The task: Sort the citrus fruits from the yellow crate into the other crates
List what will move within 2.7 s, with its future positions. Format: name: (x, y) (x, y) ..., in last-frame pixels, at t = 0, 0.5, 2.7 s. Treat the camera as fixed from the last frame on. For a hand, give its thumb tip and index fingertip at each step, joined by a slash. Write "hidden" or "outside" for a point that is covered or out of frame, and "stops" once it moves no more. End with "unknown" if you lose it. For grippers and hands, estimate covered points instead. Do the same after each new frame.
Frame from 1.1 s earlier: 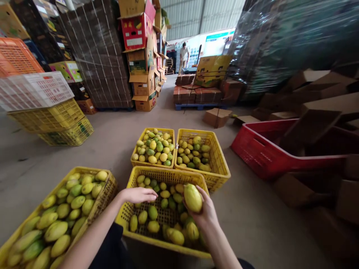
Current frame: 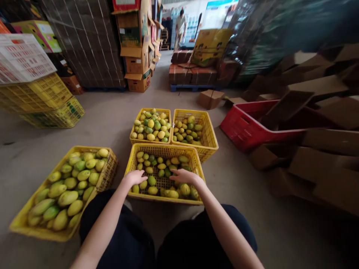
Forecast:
left hand: (147, 177)/(144, 173) (150, 183)/(148, 181) (165, 187)/(162, 183)
right hand: (170, 179)/(169, 171) (178, 177)/(178, 168) (199, 150)/(195, 151)

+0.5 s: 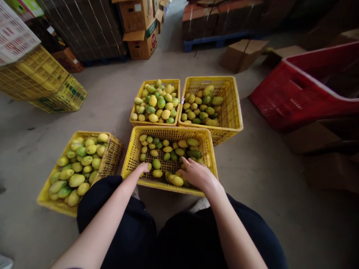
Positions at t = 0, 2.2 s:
left hand: (154, 168)/(152, 165) (169, 173)/(167, 169)
right hand: (181, 169)/(183, 156) (210, 139)/(204, 140)

